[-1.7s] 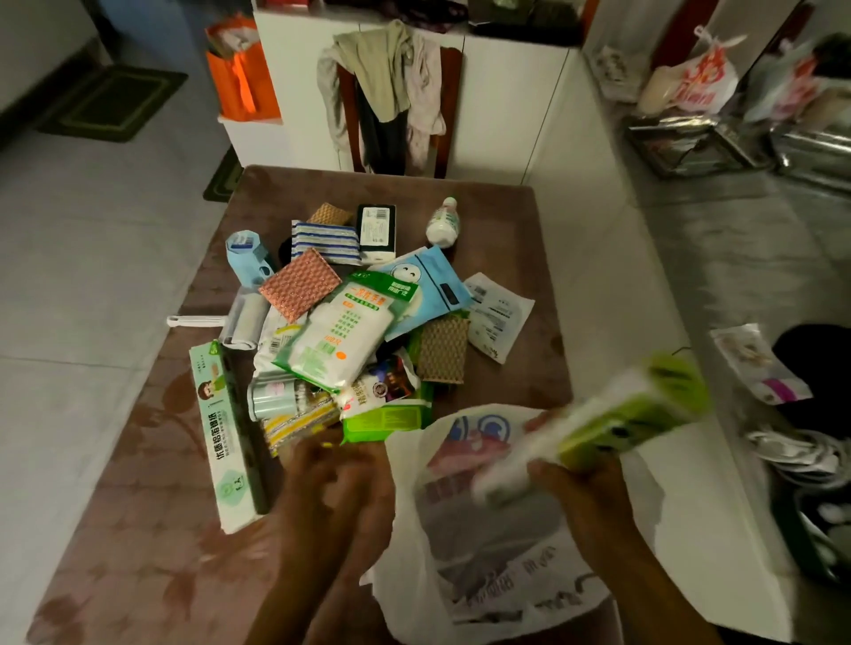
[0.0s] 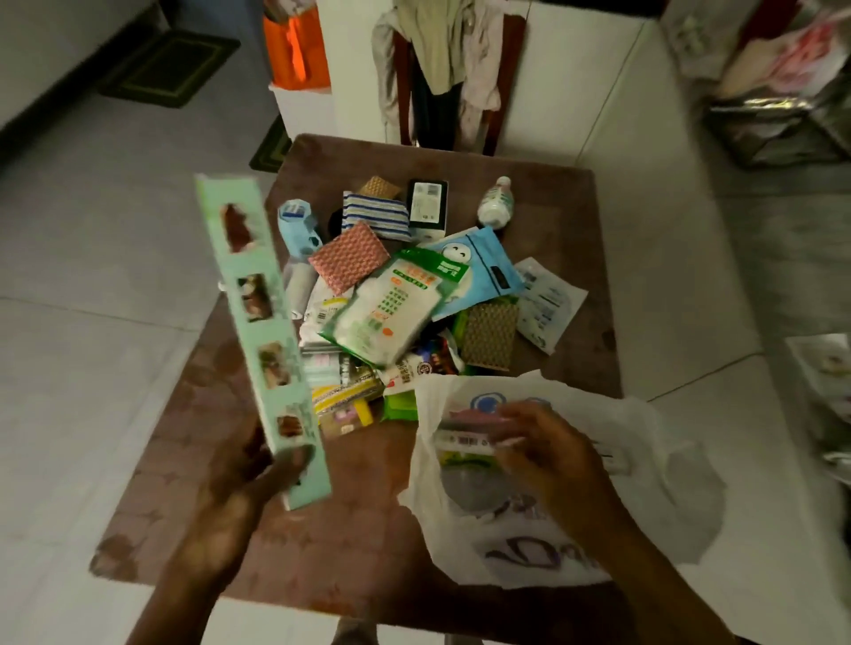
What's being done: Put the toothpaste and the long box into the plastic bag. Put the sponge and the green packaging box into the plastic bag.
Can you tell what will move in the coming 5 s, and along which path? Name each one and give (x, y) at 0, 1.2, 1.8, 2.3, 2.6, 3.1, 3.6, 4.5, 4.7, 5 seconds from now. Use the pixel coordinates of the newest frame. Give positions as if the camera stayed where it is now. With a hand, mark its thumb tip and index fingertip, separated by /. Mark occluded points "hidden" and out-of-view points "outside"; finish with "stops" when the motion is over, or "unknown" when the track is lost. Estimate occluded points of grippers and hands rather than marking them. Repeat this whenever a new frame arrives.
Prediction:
white plastic shopping bag: (552, 485) (568, 495) (557, 483) (518, 466) (540, 453) (521, 447) (539, 468) (532, 470) (541, 482) (541, 482)
white and green toothpaste box: (472, 442) (507, 411) (507, 411) (507, 411) (507, 411) (507, 411) (507, 411) (507, 411) hidden hidden
long mint-green box: (263, 340) (568, 511) (558, 453) stops
white pouch with colorful print: (419, 366) (419, 366) (419, 366) (471, 311) (551, 443) (509, 428) (509, 428) (509, 428) (509, 428) hidden
brown woven sponge: (489, 334) (489, 334) (489, 334) (489, 334) (489, 334) (489, 334) (560, 386) (511, 489) stops
green and white glove packet: (396, 306) (396, 306) (396, 306) (396, 306) (396, 306) (396, 306) (396, 306) (403, 271) (406, 246) (612, 358)
left hand: (314, 450)/(303, 405) (428, 490)/(444, 482) (402, 489)/(441, 453) (415, 469)/(443, 403) (441, 454)/(454, 369) (418, 445)/(440, 373) (418, 444)/(430, 386) (380, 300)/(369, 308) (391, 331)/(392, 333) (494, 445)/(439, 385)
right hand: (490, 452)/(489, 414) (559, 574)/(550, 527) (459, 366)/(447, 351) (500, 325)/(497, 300) (562, 462)/(551, 422) (506, 332)/(512, 321) (568, 392)/(569, 359) (547, 465)/(547, 456) (534, 416)/(538, 389) (586, 408)/(591, 369)

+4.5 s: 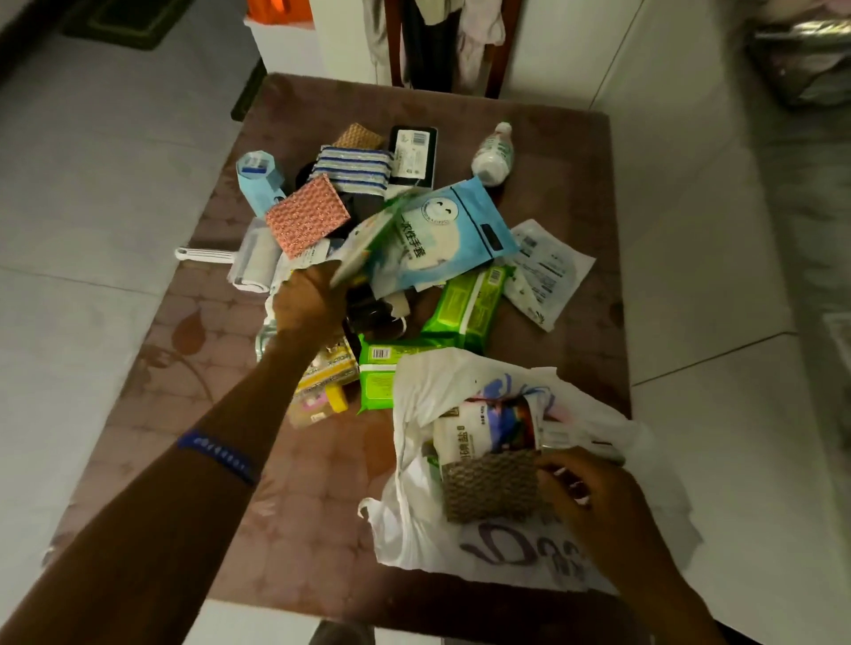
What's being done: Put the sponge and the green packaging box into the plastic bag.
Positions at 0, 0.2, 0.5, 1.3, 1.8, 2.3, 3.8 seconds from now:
white plastic shopping bag: (519, 479) (527, 498) (527, 498) (544, 473) (477, 456) (484, 493) (491, 499)
green and white glove packet: (372, 239) (352, 210) (622, 362) (515, 463) stops
green wipes pack: (469, 305) (469, 305) (469, 305) (469, 305) (469, 304) (653, 521) (417, 497)
green wipes pack: (396, 368) (396, 368) (396, 368) (396, 368) (396, 368) (396, 368) (627, 392)
left hand: (347, 274)/(336, 282) (340, 321)/(343, 322) (470, 458)/(407, 383) (437, 383)/(444, 351) (391, 391)/(417, 398) (421, 459)/(456, 387) (409, 450)/(422, 362)
right hand: (536, 471)/(537, 460) (521, 422)/(527, 386) (584, 421)/(593, 366) (552, 387)/(538, 379) (446, 291)/(476, 298) (620, 514)/(586, 441) (665, 396)/(682, 427)

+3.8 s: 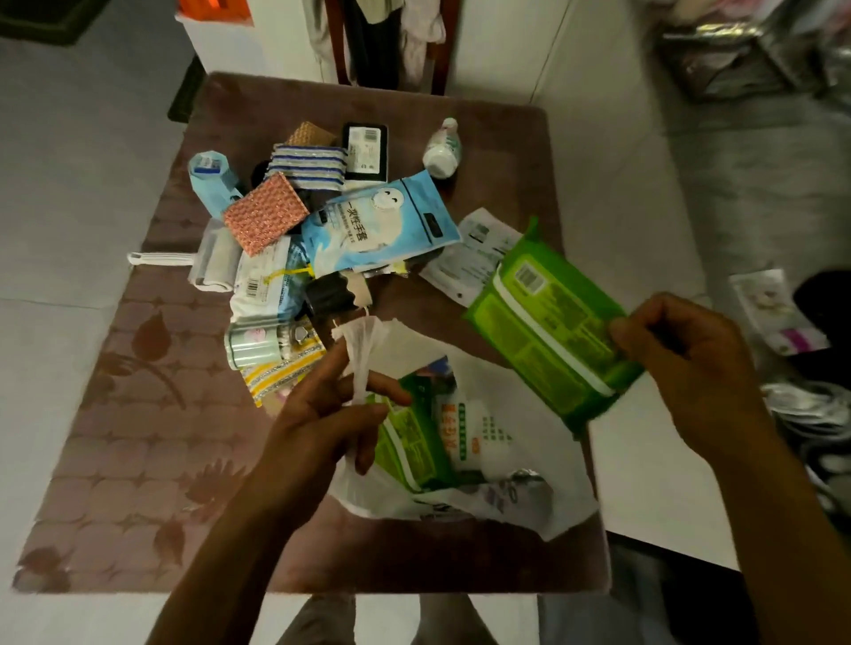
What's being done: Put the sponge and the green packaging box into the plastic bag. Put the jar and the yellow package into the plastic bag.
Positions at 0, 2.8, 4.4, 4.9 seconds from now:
white plastic shopping bag: (459, 439) (482, 406) (518, 418) (455, 405)
green wipes pack: (556, 330) (467, 416) stops
small jar with yellow lid: hidden (275, 330) hidden (523, 357)
pale green metal can: (258, 343) hidden (530, 376) (540, 407)
yellow striped sponge: (282, 371) (282, 371) (282, 371) (243, 338)
left hand: (385, 409)/(390, 332) (376, 362)/(367, 283) (571, 418)/(556, 358) unknown
right hand: (593, 341)/(605, 362) (642, 327)/(640, 303) (691, 317)/(686, 303) (606, 320)/(594, 313)

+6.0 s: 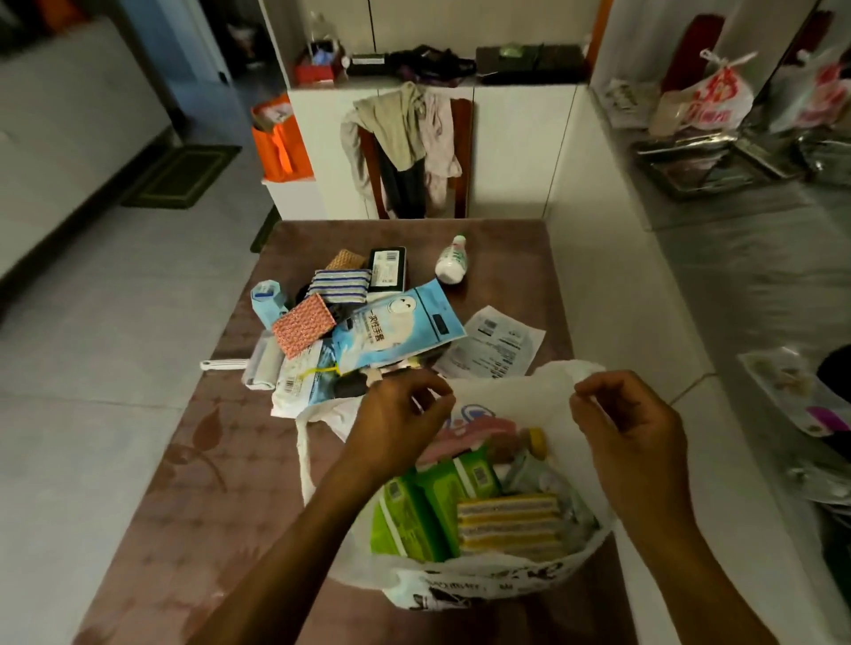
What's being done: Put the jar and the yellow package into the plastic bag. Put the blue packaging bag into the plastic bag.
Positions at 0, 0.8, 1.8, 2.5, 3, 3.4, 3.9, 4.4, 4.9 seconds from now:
white plastic shopping bag: (465, 492) (488, 452) (482, 495) (449, 486) (451, 478) (434, 506) (446, 518) (470, 511) (430, 479)
flat white sachet: (493, 346) (500, 359) (451, 502) (451, 502) (451, 502) (451, 502) hidden hidden hidden
blue disposable glove packet: (396, 327) (396, 327) (396, 327) (382, 322) (396, 296) (443, 378) (453, 513) (440, 479) (440, 479)
left hand: (450, 387)/(451, 388) (482, 367)/(466, 345) (362, 464)/(339, 412) (366, 440)/(366, 420) (364, 436)/(367, 408) (337, 445)/(355, 398) (338, 470)/(327, 421) (336, 386)/(361, 372) (298, 433)/(328, 413)
right hand: (572, 397)/(573, 393) (593, 390)/(595, 379) (590, 400)/(589, 390) (413, 328)/(427, 330) (429, 299)/(439, 290) (482, 330)/(469, 316) (462, 456)/(448, 412) (604, 354)/(599, 373) (449, 404)/(447, 380)

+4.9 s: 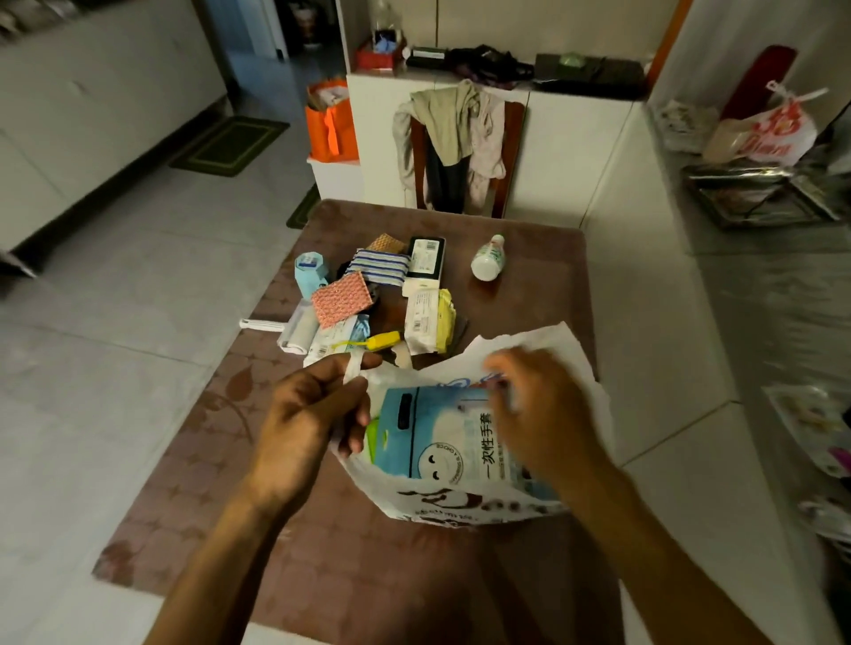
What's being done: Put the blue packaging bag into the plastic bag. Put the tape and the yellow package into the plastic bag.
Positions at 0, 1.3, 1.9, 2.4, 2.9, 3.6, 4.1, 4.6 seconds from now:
white plastic shopping bag: (472, 439) (465, 434) (495, 432) (489, 433) (456, 430) (479, 449) (505, 444) (468, 437)
black and beige mug: (388, 358) (381, 302) (555, 400) (564, 427) stops
yellow tape measure: (383, 340) (383, 340) (383, 340) (383, 340) (394, 360) (500, 407) (554, 483) (554, 483)
left hand: (356, 381)/(386, 367) (396, 341)/(378, 288) (550, 414)/(553, 371) (504, 412)/(514, 383) (387, 372)/(393, 344) (493, 425)/(527, 383) (461, 478)/(464, 440) (364, 351)/(364, 362)
right hand: (492, 379)/(491, 358) (577, 359)/(576, 347) (621, 352)/(608, 345) (598, 352)/(599, 357) (468, 347)/(462, 323) (584, 334)/(589, 339) (585, 399)/(562, 365) (536, 328)/(538, 318)

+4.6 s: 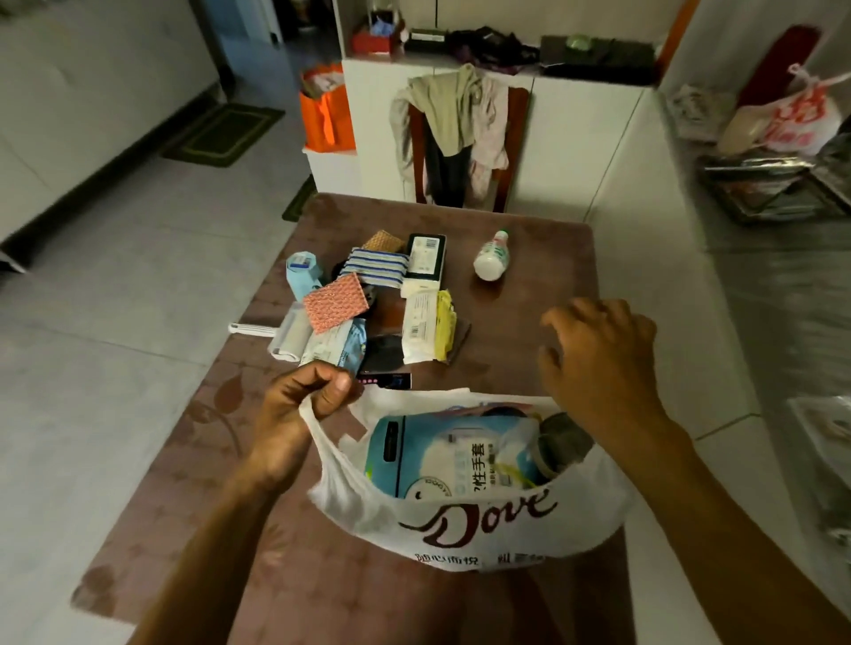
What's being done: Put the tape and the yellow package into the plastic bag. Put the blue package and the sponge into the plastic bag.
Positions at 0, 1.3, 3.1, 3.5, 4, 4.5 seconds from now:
white plastic shopping bag: (472, 485) (451, 443) (485, 447) (522, 460) (470, 433) (449, 413)
yellow and white wipes pack: (428, 326) (489, 423) (409, 450) stops
blue and white wipes pack: (335, 346) (335, 346) (277, 336) (534, 430) (483, 391) (483, 391)
pink woven sponge: (335, 302) (335, 302) (335, 302) (335, 302) (335, 302) (342, 321)
left hand: (352, 382)/(354, 390) (401, 395)/(394, 373) (300, 358)/(302, 324) (497, 461)/(499, 386) (354, 335)/(361, 336) (349, 327)/(341, 332)
right hand: (547, 348)/(549, 336) (495, 435)/(492, 433) (623, 389)/(589, 371) (653, 359)/(618, 321) (541, 347)/(515, 331) (535, 365)/(507, 338)

